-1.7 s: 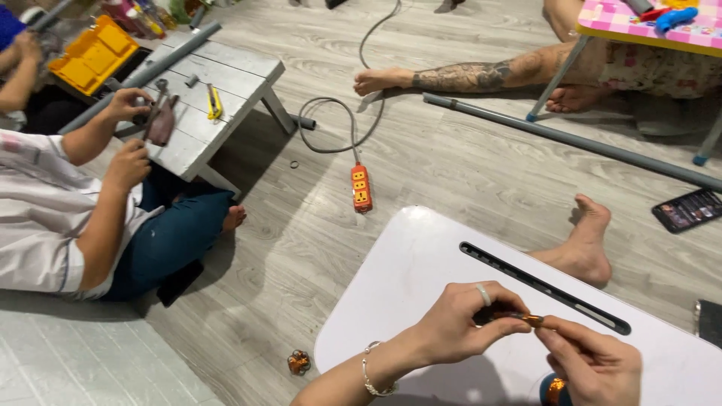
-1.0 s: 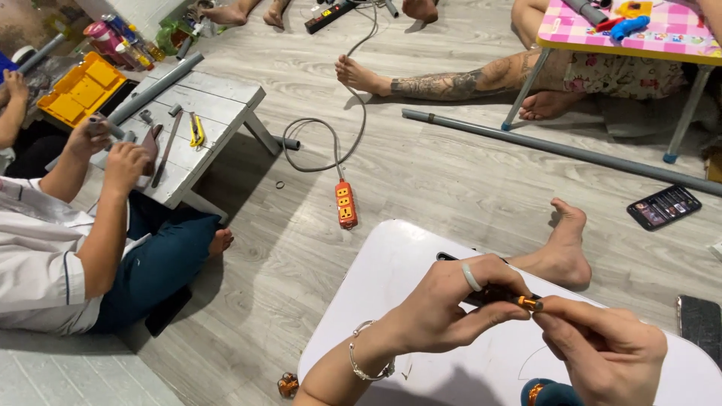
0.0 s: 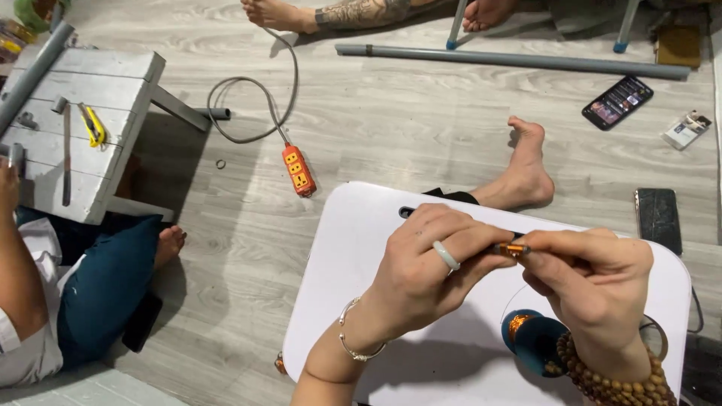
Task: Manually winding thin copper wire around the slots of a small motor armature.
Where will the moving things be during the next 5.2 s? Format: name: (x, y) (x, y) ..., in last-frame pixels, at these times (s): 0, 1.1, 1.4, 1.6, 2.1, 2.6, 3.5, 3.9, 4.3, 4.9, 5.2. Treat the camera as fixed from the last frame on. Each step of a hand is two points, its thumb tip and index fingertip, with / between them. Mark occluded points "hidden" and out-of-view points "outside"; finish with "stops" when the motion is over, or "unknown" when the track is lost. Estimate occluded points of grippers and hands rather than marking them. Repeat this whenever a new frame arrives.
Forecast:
small motor armature: (503, 249) (471, 247) (471, 245) (474, 244) (494, 239) (471, 266) (480, 244) (489, 239) (494, 242) (495, 247) (505, 254)
thin copper wire strand: (519, 261) (500, 255) (498, 253) (506, 252) (522, 253) (503, 261) (513, 252) (514, 253) (521, 254) (519, 250) (521, 255)
left hand: (509, 261)/(504, 240) (479, 258)/(485, 246) (485, 252)/(493, 242) (487, 253)/(497, 241) (502, 257)/(510, 238) (483, 241)/(494, 250) (499, 258)/(502, 247) (483, 241)/(494, 255) (490, 250)/(502, 248) (491, 257)/(502, 253) (497, 267)/(508, 258)
right hand: (531, 258)/(525, 244) (524, 264)/(516, 250) (522, 261)/(514, 247) (526, 257)/(519, 246) (539, 255)/(528, 243) (531, 276)/(520, 263) (534, 257)/(522, 247) (530, 253)/(520, 244) (537, 256)/(527, 243) (538, 254)/(528, 246) (544, 256)/(534, 251)

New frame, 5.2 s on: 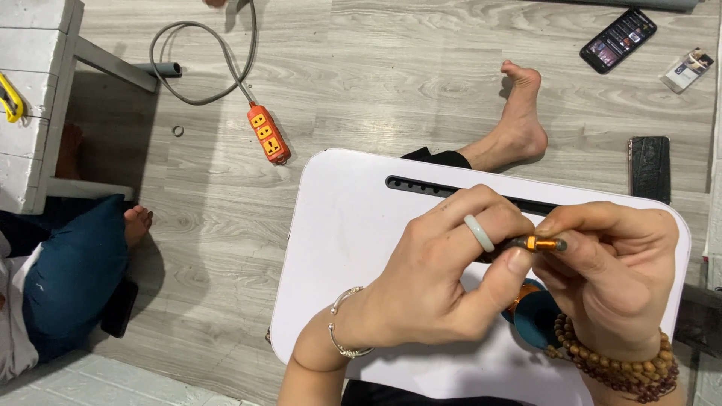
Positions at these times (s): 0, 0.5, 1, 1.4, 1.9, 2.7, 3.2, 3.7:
small motor armature: (528, 244) (544, 269) (541, 269) (542, 268) (548, 252) (502, 239) (507, 289) (427, 332)
thin copper wire strand: (536, 233) (543, 250) (549, 250) (543, 248) (539, 231) (506, 211) (517, 270) (463, 231)
left hand: (520, 259)/(531, 248) (532, 283)/(540, 259) (528, 277)/(533, 257) (529, 277)/(534, 254) (533, 265)/(536, 233) (496, 244)/(506, 208) (497, 294)/(495, 284) (430, 334)/(427, 324)
right hand: (564, 234)/(551, 228) (556, 238)/(553, 229) (558, 236)/(561, 227) (551, 229)/(551, 222) (551, 222)/(544, 218) (514, 215)/(499, 202) (497, 229)/(481, 200) (435, 229)/(433, 234)

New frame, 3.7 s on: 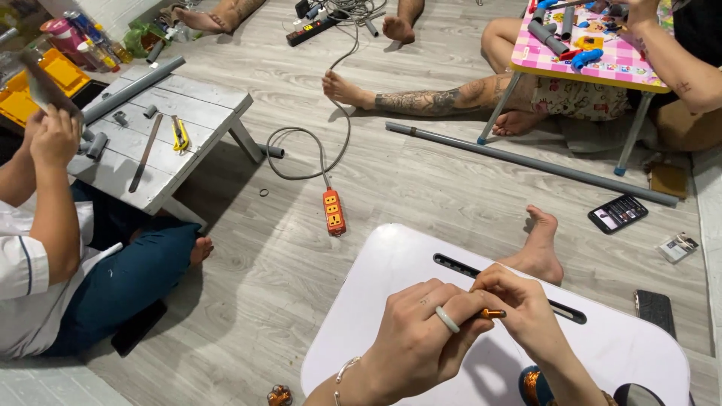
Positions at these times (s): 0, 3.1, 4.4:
small motor armature: (487, 314) (436, 266) (430, 266)
left hand: (488, 317)/(489, 306) (446, 269)/(444, 273) (441, 267)/(440, 272)
right hand: (474, 296)/(471, 301) outside (460, 254)/(468, 240)

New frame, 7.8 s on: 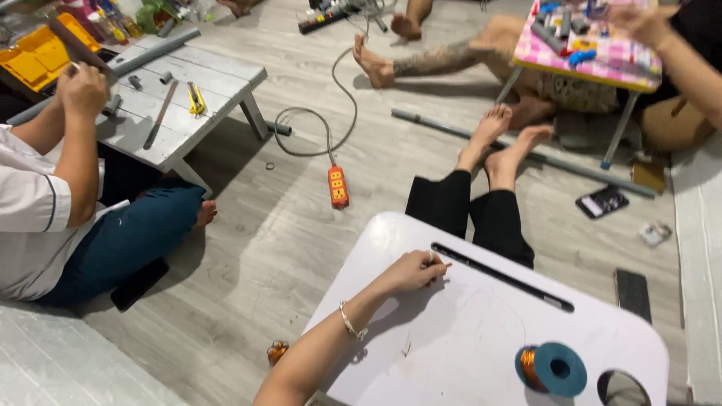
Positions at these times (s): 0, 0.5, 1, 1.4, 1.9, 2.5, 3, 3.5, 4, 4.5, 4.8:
small motor armature: (435, 266) (435, 263) (438, 264) (438, 266) (492, 270) (498, 249) (493, 264) (502, 266) (516, 287) (527, 320) (533, 332)
thin copper wire strand: (513, 310) (512, 307) (492, 290) (494, 286) (498, 279) (504, 266) (505, 285) (513, 287) (521, 308) (527, 318) (528, 332)
left hand: (442, 267)/(441, 273) (443, 268)/(442, 275) (446, 267)/(445, 272) (447, 268)/(447, 273) (502, 276)/(507, 271) (496, 256)/(509, 250) (493, 272)/(505, 271) (501, 279)/(509, 256) (506, 290)/(507, 276) (524, 320)/(518, 299) (522, 324)/(522, 312)

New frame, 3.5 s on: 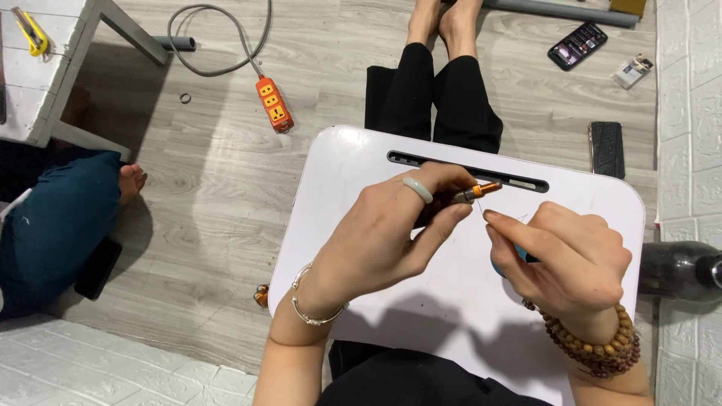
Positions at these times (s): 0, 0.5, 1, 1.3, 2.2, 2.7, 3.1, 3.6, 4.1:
small motor armature: (463, 196) (484, 217) (502, 254) (510, 272) (517, 267) (517, 251) (507, 238) (482, 230) (488, 230)
thin copper wire strand: (482, 209) (494, 232) (502, 242) (504, 259) (508, 256) (508, 249) (509, 254) (500, 241) (503, 239)
left hand: (463, 214)/(470, 181) (472, 223)/(471, 203) (498, 254)/(489, 228) (496, 263)/(495, 249) (495, 263)/(502, 265) (493, 256)/(503, 249) (497, 244)/(498, 230) (482, 245)/(519, 226) (482, 241)/(518, 223)
right hand: (491, 220)/(490, 217) (499, 224)/(509, 239) (509, 244)/(514, 230) (514, 261)/(514, 249) (517, 261)/(515, 254) (525, 264)/(519, 251) (518, 259)/(515, 245) (509, 253)/(510, 239) (509, 248)/(511, 237)

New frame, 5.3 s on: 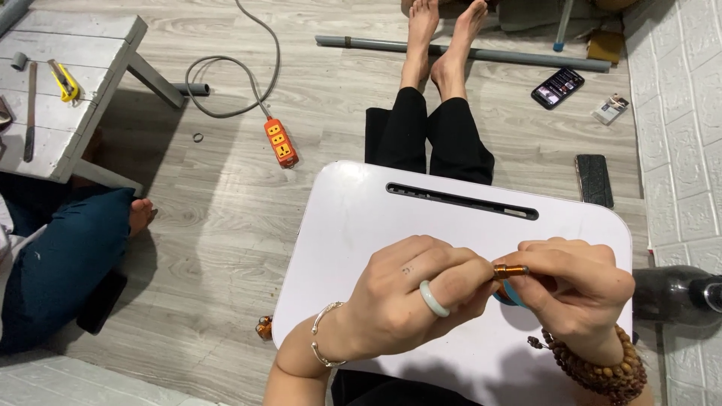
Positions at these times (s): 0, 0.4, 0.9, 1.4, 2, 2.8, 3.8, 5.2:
small motor armature: (501, 271) (478, 244) (456, 238) (451, 246) (457, 243) (480, 244) (493, 283) (468, 239)
thin copper wire strand: (505, 280) (493, 252) (483, 243) (483, 255) (486, 248) (492, 249) (494, 266) (484, 253)
left hand: (489, 281)/(487, 272) (482, 259)/(478, 235) (467, 245)/(481, 226) (471, 258)/(485, 239) (474, 261)/(485, 243) (478, 252)/(464, 242) (490, 283)/(470, 270) (470, 245)/(484, 238)
right hand: (505, 282)/(505, 267) (505, 266)/(506, 255) (497, 257)/(494, 250) (497, 267)/(492, 261) (503, 259)/(498, 252) (503, 254)/(501, 252) (503, 271)/(503, 264) (497, 271)/(500, 257)

